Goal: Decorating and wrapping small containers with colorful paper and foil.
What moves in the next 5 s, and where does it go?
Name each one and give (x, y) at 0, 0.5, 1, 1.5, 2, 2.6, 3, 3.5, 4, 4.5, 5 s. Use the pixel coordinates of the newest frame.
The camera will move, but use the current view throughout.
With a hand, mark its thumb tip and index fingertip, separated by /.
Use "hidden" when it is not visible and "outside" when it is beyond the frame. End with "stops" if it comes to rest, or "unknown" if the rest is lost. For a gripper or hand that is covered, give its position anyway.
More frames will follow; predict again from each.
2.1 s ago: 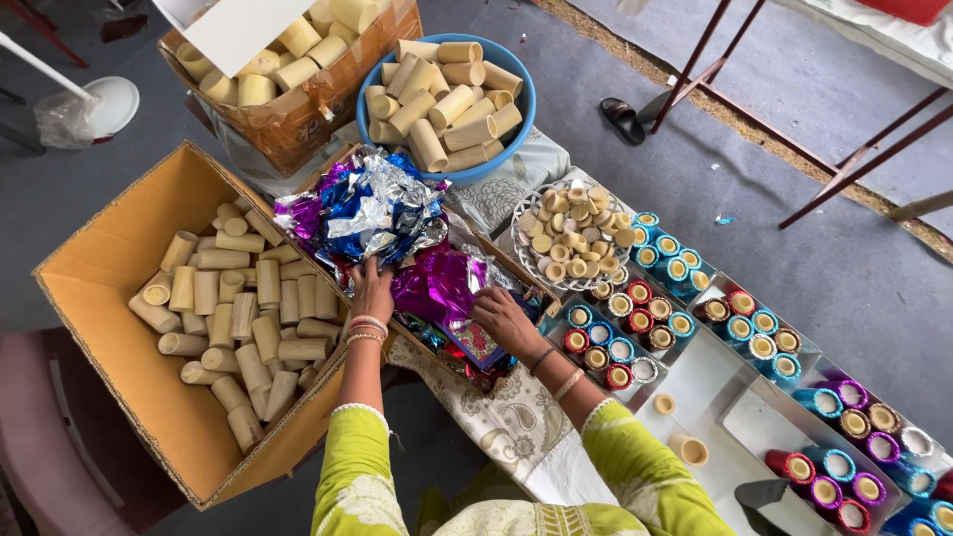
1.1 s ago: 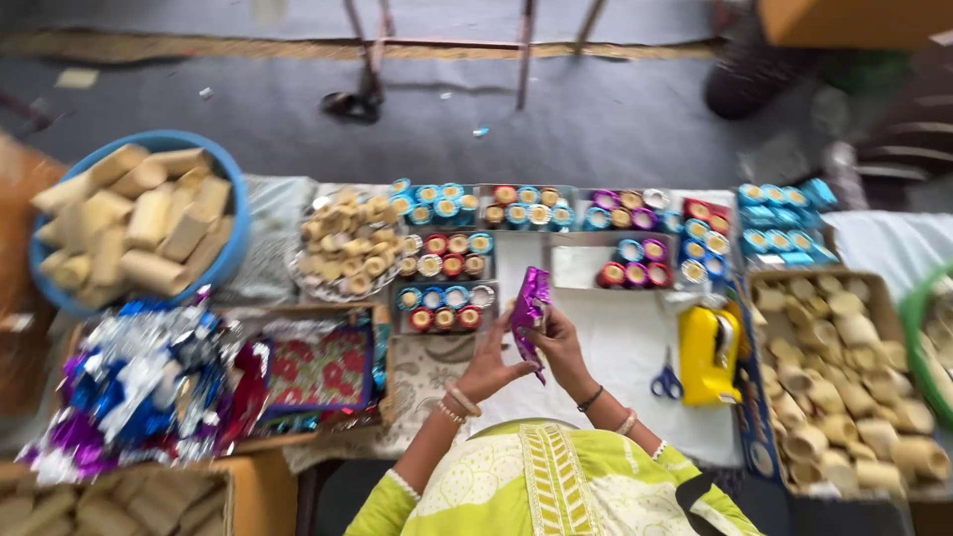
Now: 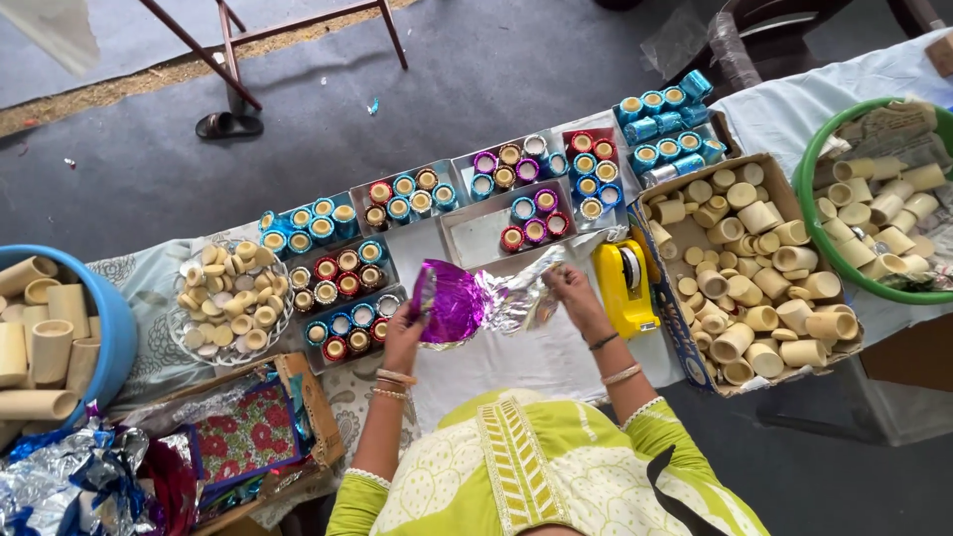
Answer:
purple foil sheet with silver back: (521, 296) (543, 294) (544, 294) (479, 312) (466, 322) (472, 321) (477, 323) (486, 316) (495, 328) (532, 307) (506, 282)
purple foil sheet: (450, 302) (410, 319) (368, 343) (236, 432) (261, 419) (232, 415) (223, 423) (220, 430) (203, 458) stops
left hand: (430, 314)/(430, 300) (387, 335)/(380, 315) (350, 368)/(340, 347) (218, 478)/(200, 470) (311, 419)/(277, 407) (253, 402)/(224, 420) (225, 411)/(219, 422) (244, 418)/(211, 433) (338, 371)/(316, 346) (488, 306)/(487, 292) (501, 291)/(503, 283)
right hand: (547, 274)/(543, 272) (575, 258)/(572, 255) (538, 277)/(545, 254) (466, 304)/(458, 281) (454, 315)/(447, 295) (461, 313)/(453, 293) (466, 314)/(461, 295) (474, 307)/(471, 286) (496, 301)/(489, 283) (539, 268)/(533, 243) (582, 257)/(546, 252)

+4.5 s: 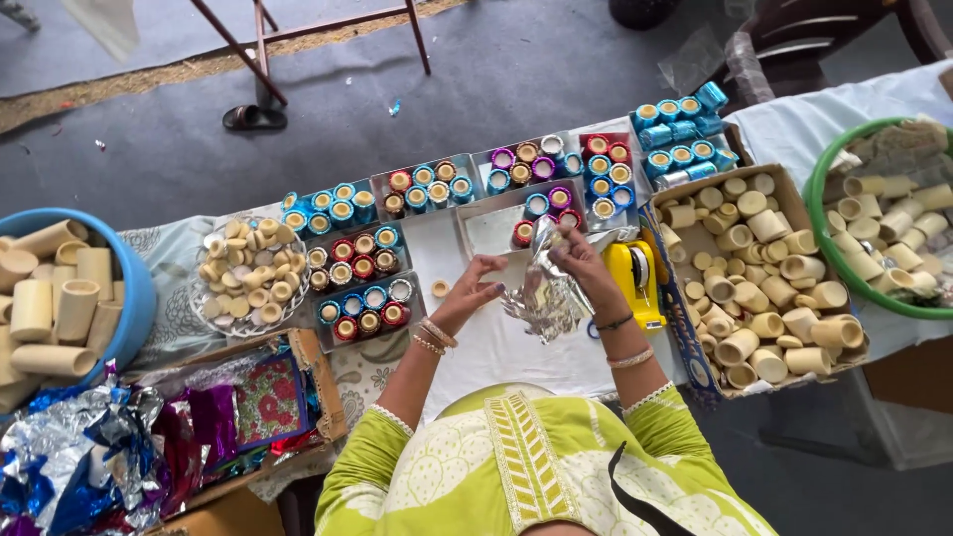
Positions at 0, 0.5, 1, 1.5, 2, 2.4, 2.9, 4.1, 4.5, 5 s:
purple foil sheet with silver back: (546, 290) (523, 264) (500, 270) (498, 280) (500, 294) (501, 281) (505, 276) (501, 293) (510, 273) (507, 272)
left hand: (504, 286)/(503, 274) (518, 273)/(519, 267) (496, 258)/(480, 249) (480, 259)/(459, 254) (504, 272)/(492, 260) (487, 274)/(472, 259) (473, 276)/(463, 259) (458, 274)/(464, 261) (482, 283)/(463, 254) (473, 278)/(462, 257)
right hand: (556, 252)/(552, 229) (600, 243)/(564, 238) (523, 296)/(534, 265) (542, 296)/(542, 277) (533, 275)/(527, 263) (523, 274)/(519, 268) (538, 257)/(530, 253) (535, 283)/(536, 260) (540, 278)/(539, 252) (531, 298)/(538, 242)

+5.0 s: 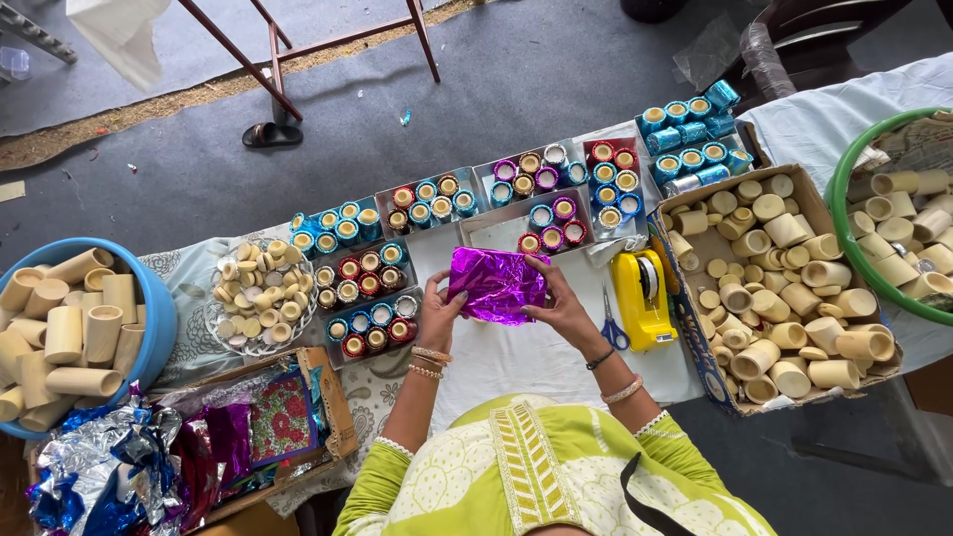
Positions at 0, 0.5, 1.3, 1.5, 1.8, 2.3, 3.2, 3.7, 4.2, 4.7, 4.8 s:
purple foil sheet with silver back: (497, 286) (500, 303) (517, 321) (514, 317) (510, 324) (500, 315) (467, 296) (469, 296) (462, 301) (473, 306) (472, 307)
left hand: (465, 292)/(454, 271) (474, 305)/(469, 270) (481, 314)/(471, 276) (478, 318)/(470, 280) (490, 311)/(472, 270) (475, 282)/(466, 283) (425, 279)/(424, 289) (426, 280)/(422, 291) (418, 281)/(415, 291) (430, 287)/(425, 295) (429, 289)/(423, 297)
right hand: (519, 313)/(525, 256) (541, 296)/(544, 267) (525, 273)/(521, 275) (522, 269)/(522, 267) (506, 274)/(507, 270) (495, 294)/(494, 277) (512, 306)/(507, 300) (522, 283)/(505, 277) (507, 312)/(508, 305) (506, 278)/(500, 267) (514, 271)/(513, 271)

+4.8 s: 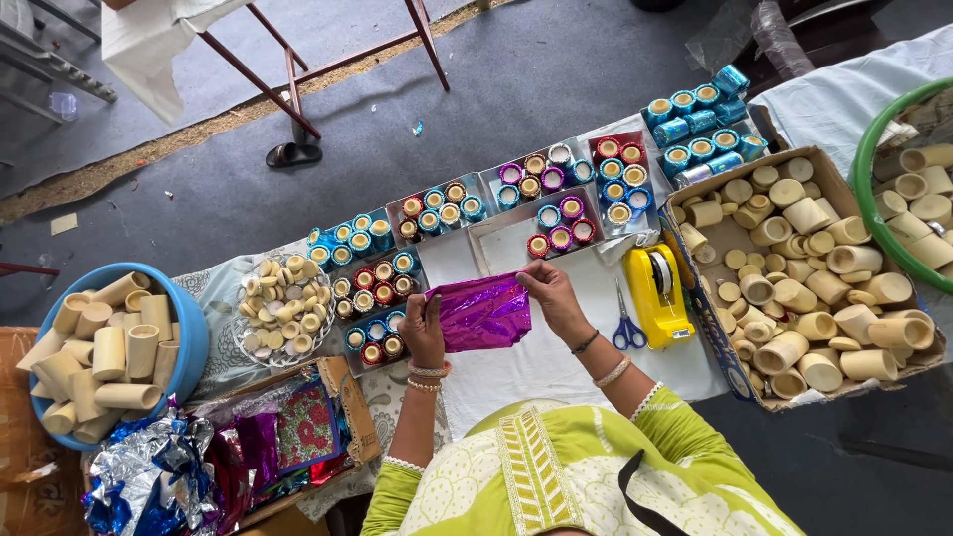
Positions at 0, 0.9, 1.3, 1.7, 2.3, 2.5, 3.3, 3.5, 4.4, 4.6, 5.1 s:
purple foil sheet with silver back: (481, 313) (498, 329) (497, 321) (498, 313) (499, 292) (501, 287) (510, 283) (513, 287) (532, 318) (525, 320) (512, 314)
left hand: (438, 296)/(433, 304) (461, 301)/(458, 301) (460, 295)/(457, 297) (474, 295)/(448, 269) (474, 288)/(471, 283) (473, 289)/(472, 282) (485, 286)/(484, 274) (481, 283)/(478, 267) (526, 318)/(515, 303) (525, 319)/(514, 308) (515, 310)/(505, 304)
right hand: (521, 275)/(521, 275) (499, 291)/(497, 285) (502, 289)/(502, 285) (511, 288)/(511, 284) (523, 289)/(522, 281) (538, 288)/(523, 278) (540, 295)/(532, 277) (536, 299)/(535, 274) (538, 315)/(536, 300) (547, 301)/(544, 299) (627, 336)/(622, 323)

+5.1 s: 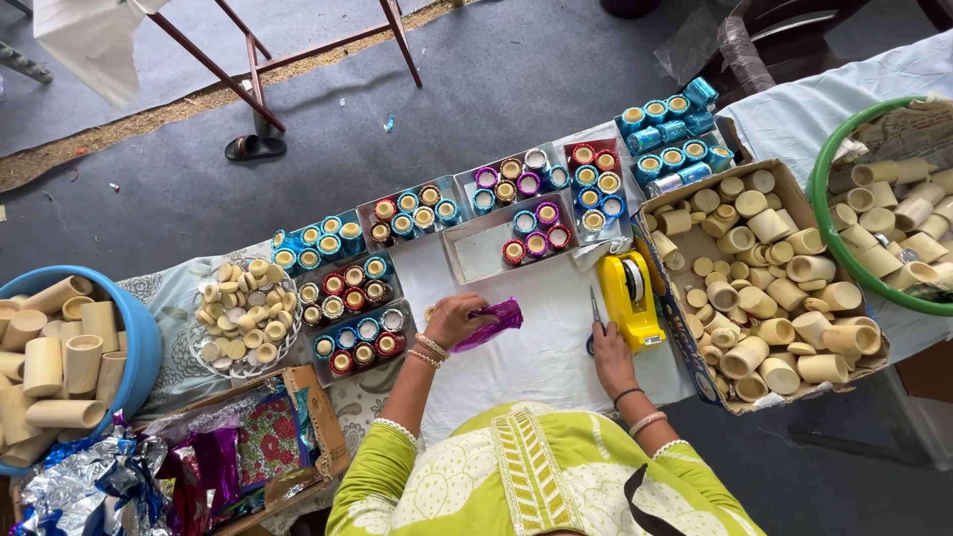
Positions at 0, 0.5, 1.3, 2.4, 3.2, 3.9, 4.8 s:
purple foil sheet with silver back: (491, 323) (474, 323) (480, 317) (487, 302) (494, 306) (502, 291) (499, 282)
blue-handled scissors: (599, 325) (553, 333) (542, 338) (526, 322) stops
left hand: (494, 320)/(484, 313) (474, 321)/(471, 314) (476, 325)/(472, 317) (483, 315)/(478, 300) (483, 312)/(477, 303) (492, 311)/(495, 279) (486, 306)/(482, 258)
right hand: (602, 342)/(597, 329) (558, 350)/(547, 325) (557, 352)/(534, 340) (546, 338)/(523, 328) (544, 335)/(520, 329) (543, 326)/(517, 320) (538, 336)/(518, 326)

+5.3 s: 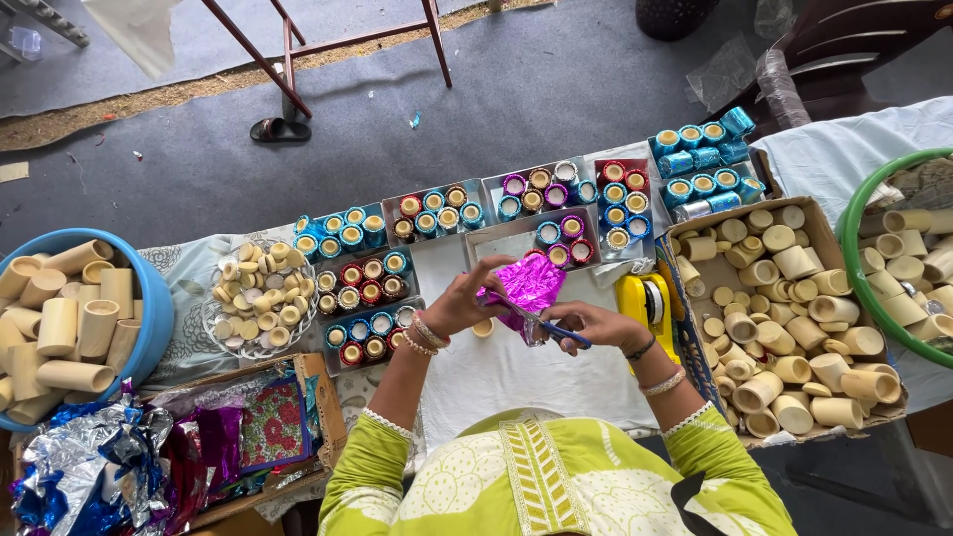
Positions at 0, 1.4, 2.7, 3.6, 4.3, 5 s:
purple foil sheet with silver back: (524, 287) (517, 302) (524, 327) (556, 334) (569, 337) (545, 341)
small silver-backed foil piece: hidden (546, 300) (575, 313) (594, 294) stops
blue-handled scissors: (545, 326) (609, 333) (592, 335) stops
left hand: (508, 313)/(513, 261) (522, 332)/(523, 324) (534, 374)/(536, 362) (570, 332)/(592, 313) (569, 349)/(590, 326) (510, 376)/(522, 346)
right hand: (559, 348)/(538, 335) (595, 359)/(602, 328) (590, 306)/(595, 285) (602, 365)/(613, 334) (601, 329)/(605, 308) (550, 369)/(557, 329)

